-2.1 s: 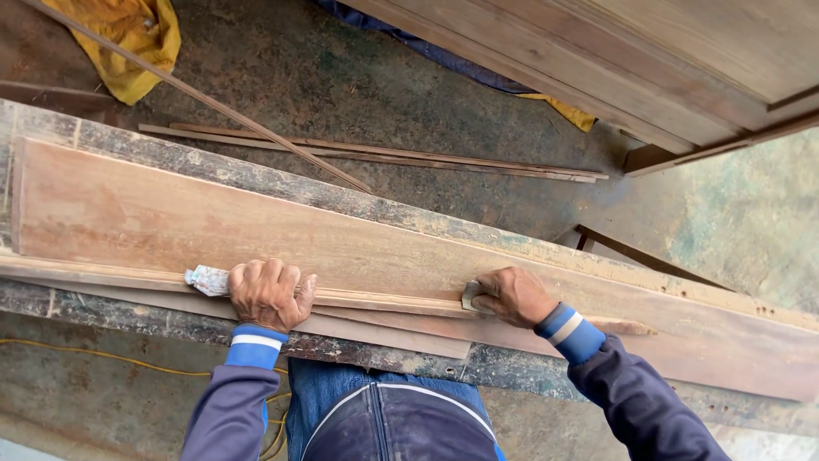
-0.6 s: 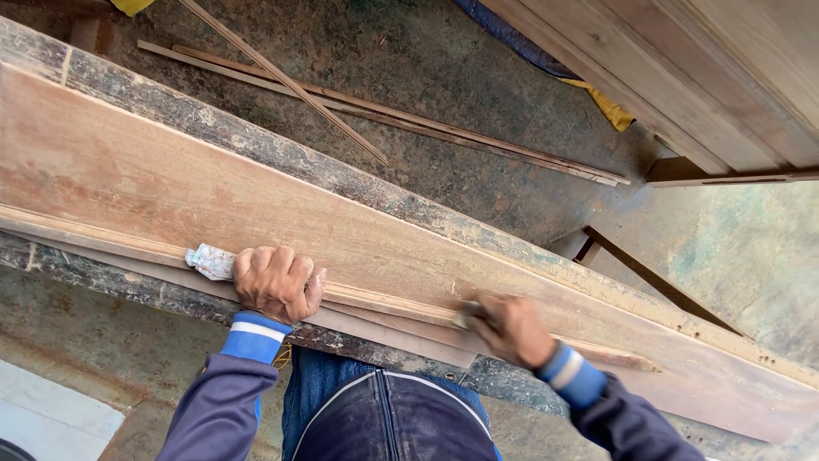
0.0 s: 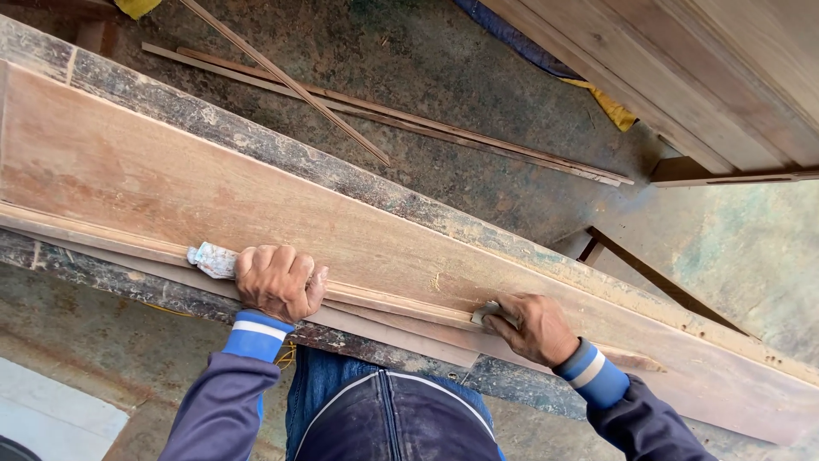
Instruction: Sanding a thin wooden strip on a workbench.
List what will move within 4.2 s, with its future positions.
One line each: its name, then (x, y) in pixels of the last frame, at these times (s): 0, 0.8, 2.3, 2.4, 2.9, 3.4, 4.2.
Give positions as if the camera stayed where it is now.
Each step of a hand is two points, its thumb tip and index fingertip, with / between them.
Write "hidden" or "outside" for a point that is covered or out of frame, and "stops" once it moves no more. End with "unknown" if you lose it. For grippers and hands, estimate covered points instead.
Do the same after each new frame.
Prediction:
long thin wooden strip: (333, 291) (217, 264) (316, 290) (319, 290) (335, 291) (336, 291) (189, 272)
folded piece of sandpaper: (488, 312) (442, 316) (492, 323) (499, 322) (529, 323) (526, 310) (516, 359)
small white glue bottle: (216, 261) (206, 261) (199, 262) (202, 260) (203, 260) (201, 259) outside
left hand: (323, 266)/(304, 272) (318, 270)/(298, 274) (308, 266)/(291, 269) (310, 266)/(293, 270) (308, 263)/(293, 267) (307, 264)/(291, 268) (51, 253)/(11, 207)
right hand: (488, 321)/(498, 314) (439, 321)/(450, 319) (493, 327)/(488, 315) (503, 329)/(498, 317) (528, 329)/(529, 323) (520, 313)/(531, 313) (511, 374)/(519, 355)

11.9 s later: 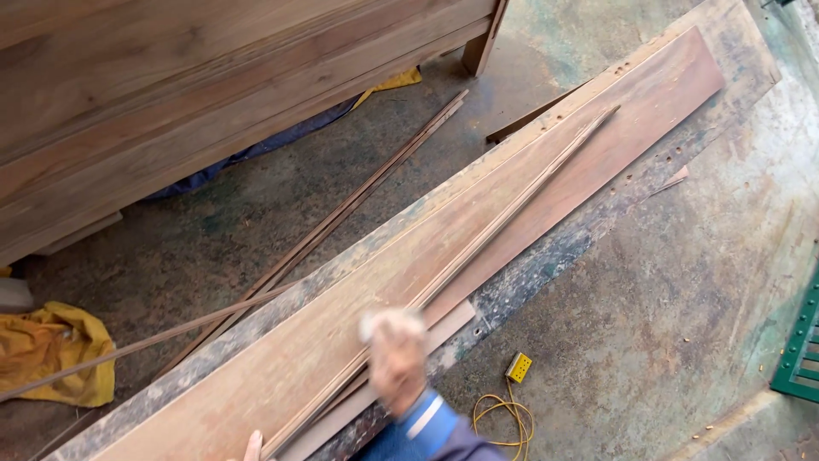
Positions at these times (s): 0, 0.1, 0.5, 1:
long thin wooden strip: hidden hidden (333, 386) (292, 426)
folded piece of sandpaper: (379, 324) (332, 376) (366, 331) (371, 336)
right hand: (379, 332)/(379, 318) (334, 385)/(332, 367) (367, 339)/(366, 334) (362, 346)/(359, 336)

